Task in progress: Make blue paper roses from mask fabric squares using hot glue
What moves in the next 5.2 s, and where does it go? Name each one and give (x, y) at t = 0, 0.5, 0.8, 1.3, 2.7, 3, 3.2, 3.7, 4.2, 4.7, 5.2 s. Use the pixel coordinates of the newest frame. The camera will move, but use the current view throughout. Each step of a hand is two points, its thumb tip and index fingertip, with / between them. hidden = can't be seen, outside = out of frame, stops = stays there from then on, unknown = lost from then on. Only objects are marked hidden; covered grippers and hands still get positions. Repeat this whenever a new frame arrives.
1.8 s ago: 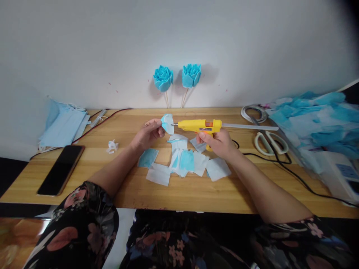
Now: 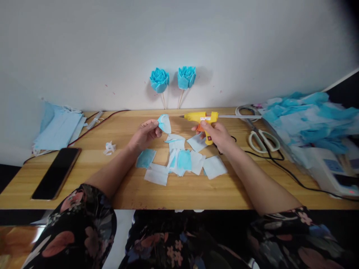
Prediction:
yellow hot glue gun: (204, 118) (225, 114) (223, 115) (224, 115) hidden (213, 116) (215, 115) (219, 115) (225, 114) (236, 114) (236, 114)
partly made blue and white fabric rose on a stick: (164, 124) (164, 123) (163, 123) (164, 124) (170, 131) (169, 130) (166, 125) (175, 103) (176, 107) (179, 112) (180, 113)
left hand: (159, 122)/(157, 132) (158, 122)/(156, 131) (158, 122)/(156, 130) (159, 122)/(156, 131) (164, 128)/(161, 136) (162, 128)/(161, 136) (160, 124)/(158, 132) (168, 103)/(164, 113) (172, 106)/(167, 116) (175, 110)/(170, 121) (176, 111)/(171, 121)
right hand: (199, 120)/(195, 129) (225, 108)/(215, 116) stops

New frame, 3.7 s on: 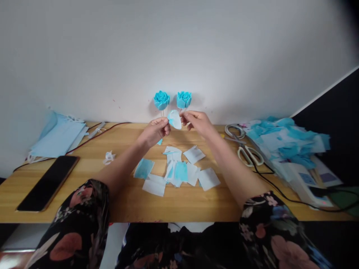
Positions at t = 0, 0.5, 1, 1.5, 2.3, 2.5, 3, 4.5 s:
partly made blue and white fabric rose on a stick: (174, 120) (175, 123) (177, 127) (178, 128) (176, 124) stops
left hand: (169, 119)/(164, 127) (171, 122)/(166, 130) (174, 125)/(169, 134) (175, 126)/(170, 134) (173, 123)/(169, 129) stops
right hand: (181, 111)/(178, 117) (183, 114)/(179, 118) (180, 120)/(180, 124) (182, 120)/(182, 125) (182, 115)/(177, 112) (182, 114)/(177, 109) (174, 127)/(172, 111) (177, 125)/(174, 108)

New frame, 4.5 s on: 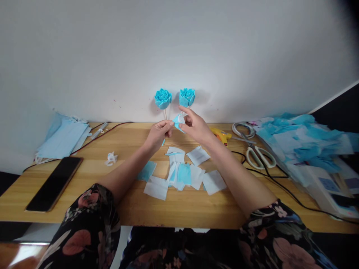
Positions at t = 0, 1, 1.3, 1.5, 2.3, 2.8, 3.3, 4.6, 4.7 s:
right hand: (180, 125)/(177, 107) (179, 125)/(176, 107) (180, 124)/(177, 106) (181, 124)/(178, 106) (181, 124)/(178, 109) (183, 123)/(178, 109) (182, 121)/(178, 110) (187, 117)/(183, 105) (187, 117)/(182, 105)

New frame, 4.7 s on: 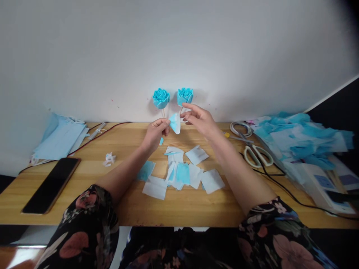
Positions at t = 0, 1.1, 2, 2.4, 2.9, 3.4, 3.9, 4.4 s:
left hand: (171, 120)/(168, 127) (171, 119)/(169, 127) (173, 122)/(170, 122) (173, 121)/(170, 128) (175, 121)/(170, 129) (170, 121)/(171, 127) (175, 124)/(172, 127) (176, 126)/(173, 129)
right hand: (185, 116)/(180, 105) (176, 123)/(175, 107) (177, 124)/(175, 109) (177, 124)/(175, 109) (176, 124)/(175, 107) (180, 124)/(176, 108) (177, 126)/(173, 110) (181, 118)/(177, 111)

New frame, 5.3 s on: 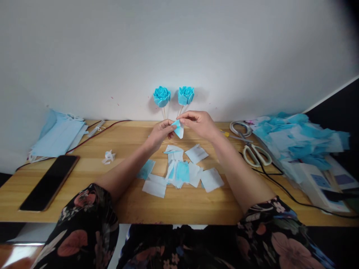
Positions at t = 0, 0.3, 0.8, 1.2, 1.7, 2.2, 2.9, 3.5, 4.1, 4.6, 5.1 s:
right hand: (181, 120)/(176, 121) (180, 122)/(175, 111) (181, 122)/(175, 112) (181, 122)/(175, 111) (182, 118)/(176, 110) (181, 123)/(175, 110) (180, 124)/(172, 114) (183, 122)/(180, 120) (183, 124)/(180, 124) (185, 117)/(180, 111) (181, 125)/(174, 114)

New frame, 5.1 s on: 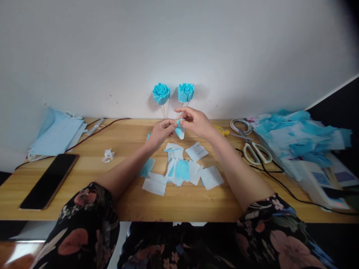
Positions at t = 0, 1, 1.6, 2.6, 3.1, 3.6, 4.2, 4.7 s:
left hand: (180, 123)/(176, 128) (177, 122)/(174, 125) (175, 121)/(173, 124) (174, 119)/(173, 123) (178, 121)/(176, 121) (177, 120)/(175, 127) (178, 121)/(174, 129) (181, 122)/(177, 131)
right hand: (181, 123)/(174, 112) (181, 121)/(180, 120) (183, 122)/(180, 124) (183, 121)/(178, 123) (182, 119)/(180, 119) (182, 116)/(181, 118) (180, 120)/(176, 110) (179, 127)/(172, 115)

